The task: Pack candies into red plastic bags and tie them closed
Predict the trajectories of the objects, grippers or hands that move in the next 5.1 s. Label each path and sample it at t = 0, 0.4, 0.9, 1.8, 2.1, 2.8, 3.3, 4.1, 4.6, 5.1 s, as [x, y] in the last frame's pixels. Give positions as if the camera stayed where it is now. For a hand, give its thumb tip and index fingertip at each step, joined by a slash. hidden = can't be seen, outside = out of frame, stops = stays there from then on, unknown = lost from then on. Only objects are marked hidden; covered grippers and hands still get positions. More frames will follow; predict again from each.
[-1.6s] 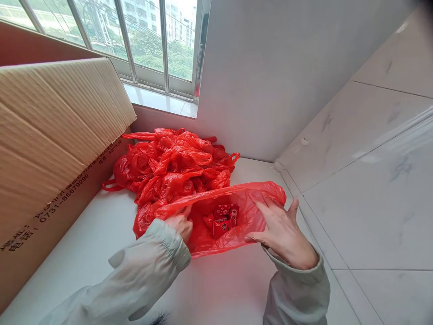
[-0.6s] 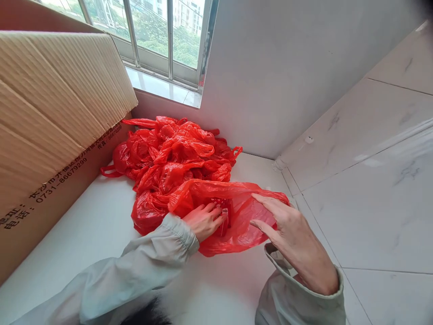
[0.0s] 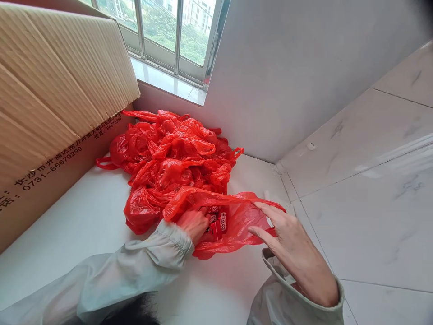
small red candy box: [215, 228] [210, 228] [216, 224] [209, 228] [214, 223] [217, 220] [219, 218] hidden hidden hidden
small red candy box: [223, 221] [223, 221] [223, 221] [223, 221] [223, 221] [223, 221] [223, 221] [223, 221] [223, 226] [222, 230]
left hand: [208, 234]/[205, 225] [200, 236]/[203, 228] [219, 233]/[211, 222] [195, 232]/[196, 232] [204, 219]/[203, 227] [204, 217]/[207, 217] [221, 222]/[221, 213] [201, 229]/[211, 229] [219, 233]/[224, 234] unknown
right hand: [253, 222]/[248, 207] [259, 223]/[251, 206] [241, 224]/[233, 210] [247, 208]/[243, 213] [247, 214]/[241, 215] [246, 219]/[240, 212] [240, 220]/[236, 208] [245, 217]/[237, 214] [246, 219]/[238, 211] [252, 218]/[243, 211]

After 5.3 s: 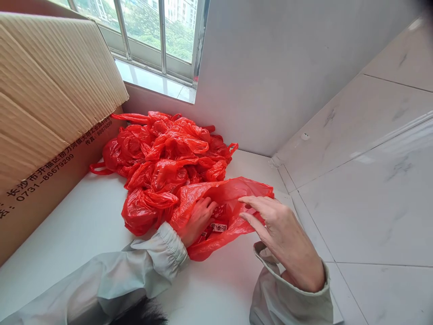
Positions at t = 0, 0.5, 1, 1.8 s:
red plastic bag: [222, 215] [217, 221] [213, 222] [213, 222]
red polka-dot candy packet: [218, 210] [230, 209] [229, 211] [231, 208]
left hand: [212, 213]/[216, 210] [223, 211]/[230, 210] [226, 216]/[230, 215] [218, 208]/[216, 214]
right hand: [247, 210]/[239, 206] [241, 216]/[235, 207] [232, 213]/[231, 222] [232, 210]/[230, 215]

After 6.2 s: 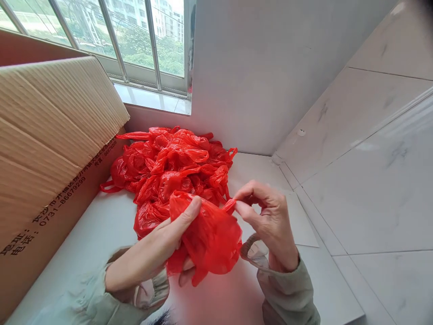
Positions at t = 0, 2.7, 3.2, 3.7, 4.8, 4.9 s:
red plastic bag: [206, 235] [30, 109] outside outside hidden hidden
red plastic bag: [150, 218] hidden hidden hidden [179, 255] [184, 258]
right hand: [236, 205]/[234, 212] outside unknown

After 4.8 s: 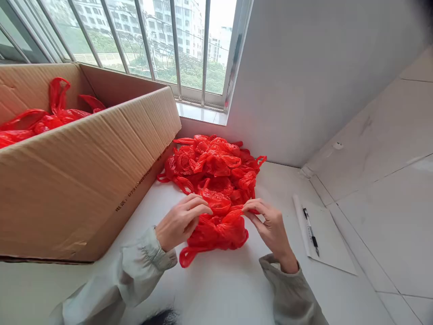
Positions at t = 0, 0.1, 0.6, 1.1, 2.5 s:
red plastic bag: [216, 231] [219, 235] [214, 236] [212, 235] [233, 227]
left hand: [200, 212]/[213, 216] [212, 220]/[221, 223] [193, 199]/[204, 188] [212, 206]/[209, 201] [220, 221]/[218, 225]
right hand: [245, 212]/[241, 215] [247, 216]/[242, 216] [236, 234]/[235, 236] [239, 237]/[239, 240] [248, 227]/[247, 230]

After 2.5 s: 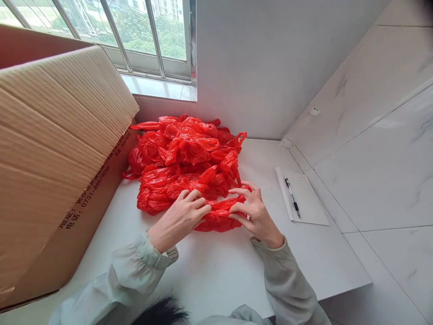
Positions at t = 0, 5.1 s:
red plastic bag: [218, 216] [226, 242]
right hand: [233, 212]/[233, 216] [234, 225]/[232, 212]

